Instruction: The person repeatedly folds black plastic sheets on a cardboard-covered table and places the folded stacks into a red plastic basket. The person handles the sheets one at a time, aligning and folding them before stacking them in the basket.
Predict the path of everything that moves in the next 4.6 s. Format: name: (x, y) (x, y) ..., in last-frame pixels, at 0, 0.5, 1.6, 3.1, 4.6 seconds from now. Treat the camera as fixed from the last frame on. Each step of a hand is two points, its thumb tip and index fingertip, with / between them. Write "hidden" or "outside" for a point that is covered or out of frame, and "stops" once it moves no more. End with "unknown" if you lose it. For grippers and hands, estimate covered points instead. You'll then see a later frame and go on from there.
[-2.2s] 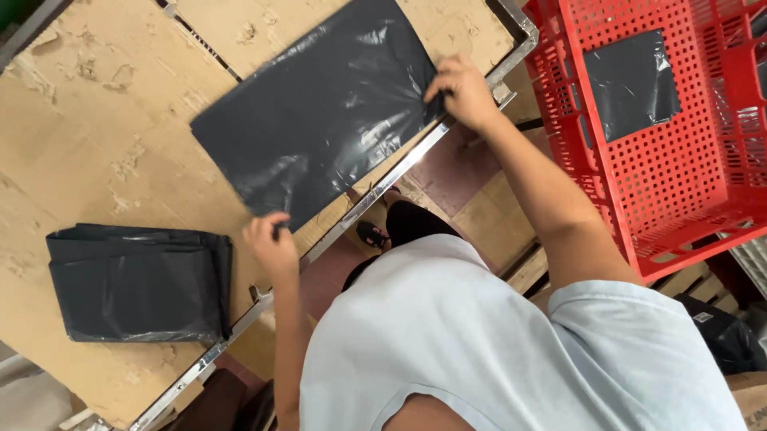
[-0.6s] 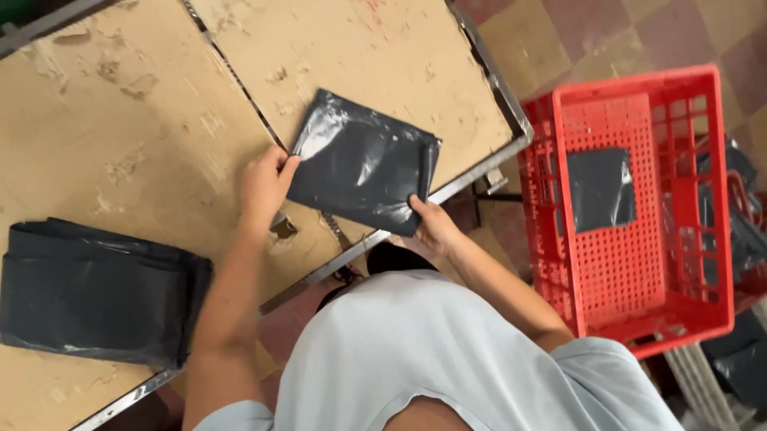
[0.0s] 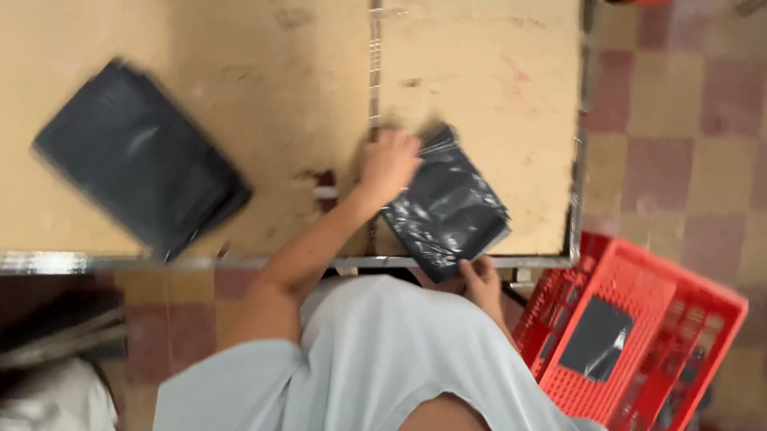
black plastic sheet: (446, 206) (268, 170) (268, 214) (593, 352) (593, 352)
folded black plastic sheet stack: (141, 159) (141, 159) (239, 215) hidden hidden
black plastic sheet: hidden hidden hidden outside (99, 203)
left hand: (420, 167)/(412, 152) (129, 172)/(95, 168) (273, 217)/(242, 155) outside (163, 300)/(161, 286)
right hand: (460, 259)/(467, 252) (298, 214)/(318, 191) (301, 250)/(307, 234) outside (233, 278)/(255, 265)

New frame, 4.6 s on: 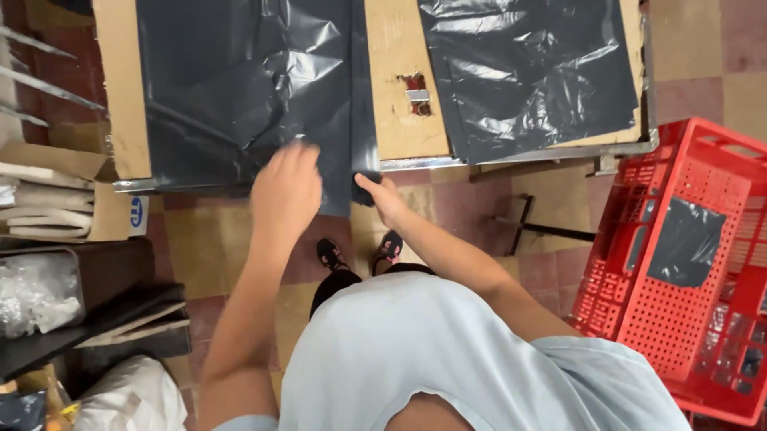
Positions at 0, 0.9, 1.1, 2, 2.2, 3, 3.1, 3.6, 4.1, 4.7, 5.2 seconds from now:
black plastic sheet: (252, 90) (238, 124) (243, 115) (198, 211) (177, 222) outside outside outside (242, 61) (255, 62) (263, 61)
left hand: (311, 174)/(310, 160) (240, 219)/(252, 200) (186, 197)/(174, 196) (70, 314)/(34, 266) outside/(48, 277) outside outside outside (134, 20)/(123, 14) (226, 108)/(185, 63) (194, 148)/(194, 141)
right hand: (351, 176)/(359, 175) (330, 172)/(340, 187) (342, 184)/(350, 186) (412, 272)/(403, 266) (437, 231)/(427, 198) outside outside outside (316, 96)/(311, 77) (281, 28)/outside (284, 114)/(298, 70)

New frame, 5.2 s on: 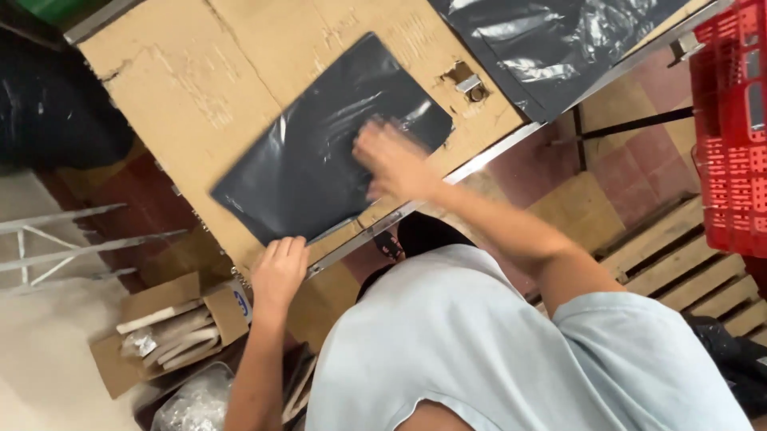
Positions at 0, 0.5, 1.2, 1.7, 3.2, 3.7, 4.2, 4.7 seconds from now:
black plastic sheet: (330, 144) (361, 137) (316, 153) stops
black plastic sheet: (557, 42) (557, 42) outside outside outside outside outside outside
left hand: (311, 249)/(308, 243) (253, 128)/(304, 149) (486, 103)/(493, 49) (554, 25)/(563, 15) outside (450, 93)/(430, 97) (538, 6)/outside outside
right hand: (376, 183)/(367, 137) (395, 174)/(385, 169) outside outside outside outside outside outside

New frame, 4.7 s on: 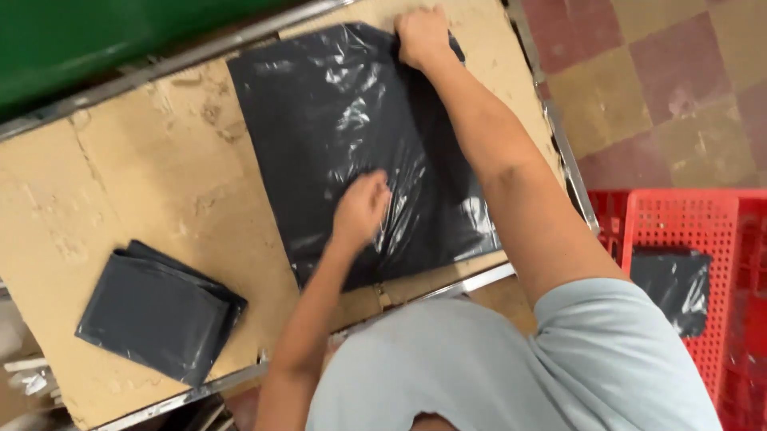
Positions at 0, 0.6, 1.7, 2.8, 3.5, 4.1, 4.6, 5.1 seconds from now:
black plastic sheet: (161, 314) (161, 314) (161, 314) (161, 314) (166, 322) (181, 366) (569, 355) (632, 299)
black plastic sheet: (360, 156) (376, 233) (387, 253) (420, 262) (154, 319) (175, 369) (585, 360) (645, 300)
left hand: (381, 196)/(378, 179) (242, 203)/(287, 187) (378, 336)/(364, 329) (368, 271)/(362, 265) (96, 306)/(88, 295) (140, 357)/(131, 336) (554, 348)/(541, 306) (632, 266)/(631, 255)
right hand: (405, 65)/(403, 36) (455, 262)/(449, 261) (386, 326)/(374, 304) (436, 272)/(439, 255) (196, 326)/(203, 315) (182, 367)/(198, 305) (622, 386)/(632, 372) (682, 326)/(665, 321)

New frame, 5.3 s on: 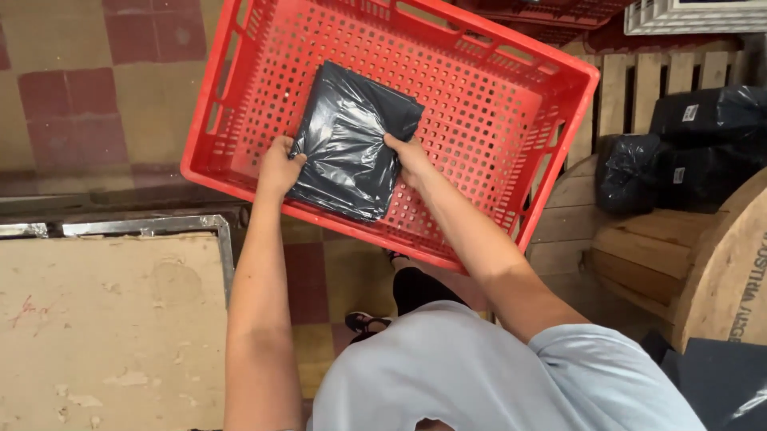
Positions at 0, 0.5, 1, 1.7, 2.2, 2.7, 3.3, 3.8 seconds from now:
left hand: (303, 157)/(294, 146) (318, 178)/(299, 160) (333, 206)/(322, 199) (339, 307)/(329, 306) outside outside outside outside
right hand: (379, 133)/(388, 129) (379, 126)/(397, 96) (305, 137)/(312, 83) (272, 208)/(276, 163) outside outside outside outside/(168, 420)

